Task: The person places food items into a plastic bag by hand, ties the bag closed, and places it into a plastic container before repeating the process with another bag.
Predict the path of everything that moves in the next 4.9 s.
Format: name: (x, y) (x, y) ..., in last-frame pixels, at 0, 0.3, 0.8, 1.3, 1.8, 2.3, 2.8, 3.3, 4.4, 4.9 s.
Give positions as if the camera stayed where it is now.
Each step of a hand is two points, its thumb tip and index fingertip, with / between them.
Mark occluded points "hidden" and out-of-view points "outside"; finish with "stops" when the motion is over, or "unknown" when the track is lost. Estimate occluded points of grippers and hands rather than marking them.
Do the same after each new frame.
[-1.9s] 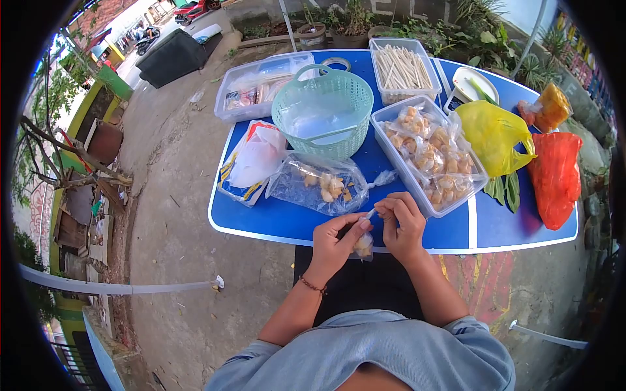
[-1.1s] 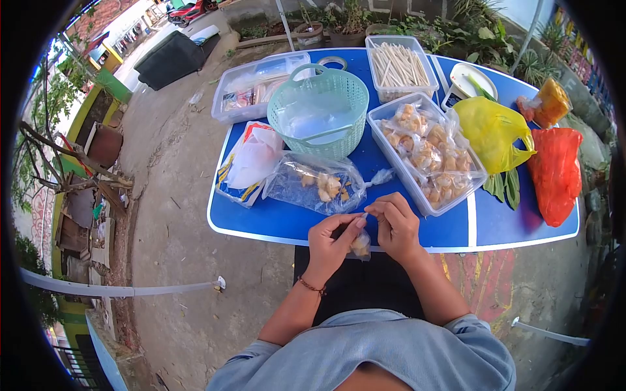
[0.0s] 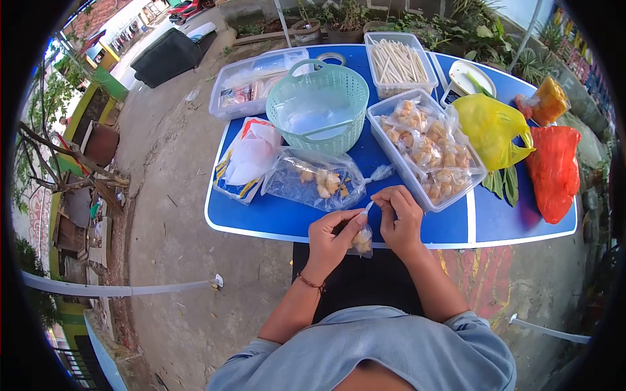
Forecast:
small knotted clear bag of food: (362, 238) (355, 222) (361, 209) (364, 209) (452, 156) hidden hidden hidden hidden hidden
small open clear plastic bag: hidden hidden hidden hidden hidden hidden hidden (304, 109) (311, 146) (318, 213)
left hand: (360, 219)/(360, 211) (347, 212)/(343, 198) (357, 221)/(349, 203) (356, 218)/(349, 208) (423, 187)/(422, 154) (441, 189)/(431, 148) (438, 189)/(424, 145) (295, 114)/(291, 97) (282, 128)/(310, 118) (300, 177)/(272, 151)
right hand: (381, 198)/(378, 197) (364, 216)/(373, 203) (367, 216)/(372, 204) (369, 222)/(369, 215) (453, 164)/(460, 149) (438, 158)/(434, 134) (435, 157)/(431, 131) (323, 98)/(312, 87) (340, 166)/(333, 160) (371, 244)/(360, 244)

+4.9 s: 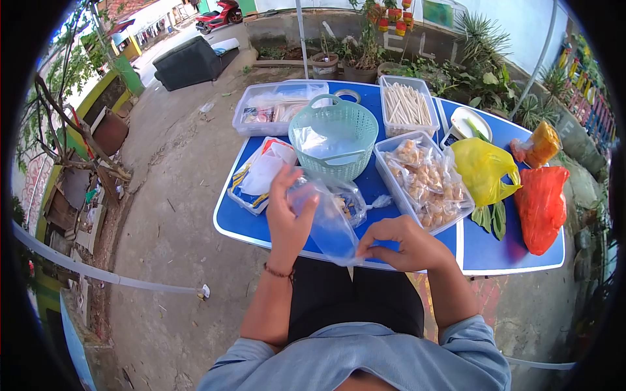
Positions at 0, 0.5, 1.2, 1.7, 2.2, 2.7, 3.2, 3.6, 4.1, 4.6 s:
small open clear plastic bag: (328, 225) (343, 232) (334, 241) (335, 236) (334, 231) (320, 241) (316, 229) stops
left hand: (315, 194)/(293, 168) (348, 228)/(347, 216) (341, 221)/(343, 213) (344, 225)/(342, 217) (345, 226)/(340, 212) (336, 238)/(336, 224) (324, 213)/(323, 201) (317, 206)/(317, 197) stops
right hand: (371, 256)/(362, 254) (364, 194)/(359, 190) (382, 185)/(366, 174) (362, 207)/(355, 195) (354, 219)/(355, 213) (352, 223)/(351, 212) (352, 214)/(350, 209) (365, 207)/(364, 200) (354, 213)/(349, 204) (352, 217)/(341, 204)

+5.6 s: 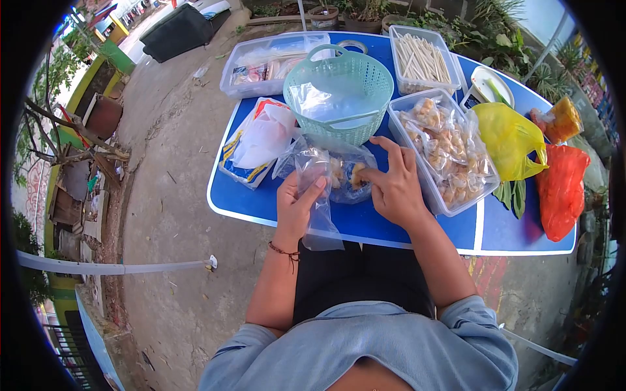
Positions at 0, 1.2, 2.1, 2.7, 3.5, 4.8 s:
small open clear plastic bag: (317, 200) (317, 202) (317, 201) (318, 201) (310, 198) (332, 211)
left hand: (322, 180)/(322, 167) (323, 180)/(322, 168) (323, 181)/(322, 167) (322, 182)/(322, 168) (308, 178)/(308, 166) (349, 203)/(342, 184)
right hand: (379, 182)/(366, 174) (376, 181)/(366, 161) (364, 186)/(363, 169) (368, 180)/(362, 170) (341, 192)/(342, 182) (373, 195)/(374, 183)

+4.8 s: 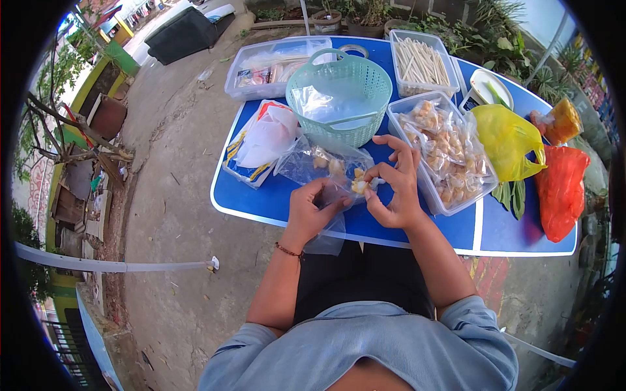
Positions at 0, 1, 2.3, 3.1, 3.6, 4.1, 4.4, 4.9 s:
small open clear plastic bag: (333, 210) (340, 199) (300, 176) (312, 179) (314, 178) (316, 180) (317, 184) (345, 192)
piece of fried food: (359, 186) (339, 184) (313, 215) (320, 216) (318, 217) (319, 219) (325, 215) hidden
piece of fried food: hidden hidden hidden hidden hidden (356, 183) (367, 180) (382, 161)
left hand: (349, 202)/(343, 184) (346, 209)/(342, 181) (312, 174)/(317, 173) (325, 176)/(325, 173) (327, 177)/(327, 172) (324, 175)/(327, 172) (328, 181)/(334, 176) (345, 201)/(347, 190)
right hand: (372, 194)/(372, 182) (371, 175)/(369, 170) (361, 184)/(351, 172) (353, 188)/(353, 170) (351, 187)/(353, 172) (351, 188)/(353, 173) (359, 180)/(365, 167) (386, 167)/(391, 154)

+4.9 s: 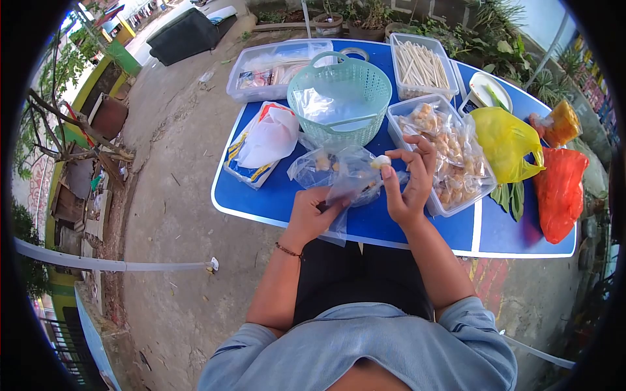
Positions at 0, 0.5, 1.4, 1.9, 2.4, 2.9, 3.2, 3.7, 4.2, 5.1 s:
small open clear plastic bag: (345, 193) (349, 193) (357, 186) (355, 183) (308, 177) (311, 173) (316, 171) (305, 166) (319, 164) (317, 167)
piece of fried food: (381, 162) (367, 175) (364, 181) (360, 188) hidden hidden hidden hidden hidden hidden
left hand: (345, 202)/(347, 191) (346, 204)/(346, 192) (354, 218)/(349, 191) (342, 203)/(343, 184) (311, 186)/(318, 182) (314, 170)/(315, 170) (317, 176)/(322, 167) (295, 172)/(306, 169) (326, 179)/(328, 172) (326, 179)/(328, 173)
right hand: (385, 168)/(390, 156) (373, 178)/(378, 157) (385, 163)/(389, 163) (381, 174)/(384, 169) (365, 177)/(368, 166) (361, 186)/(362, 160) (357, 192)/(364, 156) (358, 190)/(365, 158) (358, 191)/(361, 162) (372, 173)/(371, 161)

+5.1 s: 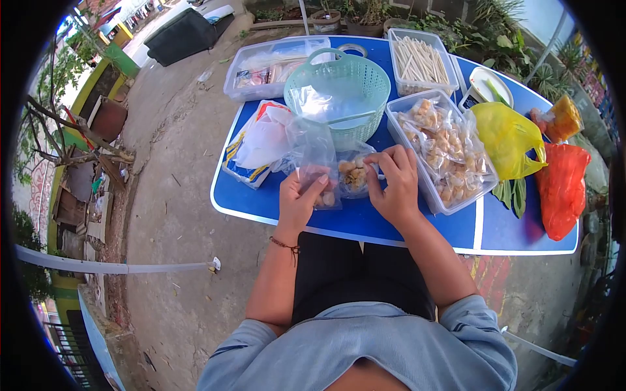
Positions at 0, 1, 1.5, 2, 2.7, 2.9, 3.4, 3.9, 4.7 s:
small open clear plastic bag: (316, 166) (328, 174) (328, 175) (339, 178) (345, 182) (344, 183) (348, 182) (344, 182) (319, 162)
piece of fried food: (346, 167) (356, 174) (360, 178) (369, 174) (383, 162) (374, 162) (361, 169) (341, 204) (319, 184)
left hand: (325, 178)/(327, 171) (335, 186)/(335, 177) (336, 188)/(335, 178) (342, 196)/(339, 183) (341, 190)/(333, 181) (342, 191)/(335, 182) (345, 198)/(339, 185) (354, 213)/(340, 189) (332, 186)/(324, 168)
right hand: (371, 171)/(370, 159) (358, 175)/(360, 166) (355, 180)/(359, 169) (365, 176)/(371, 162) (384, 170)/(394, 154) (379, 171)/(386, 156) (370, 179)/(371, 169) (368, 157)/(371, 151) (367, 171)/(368, 161)

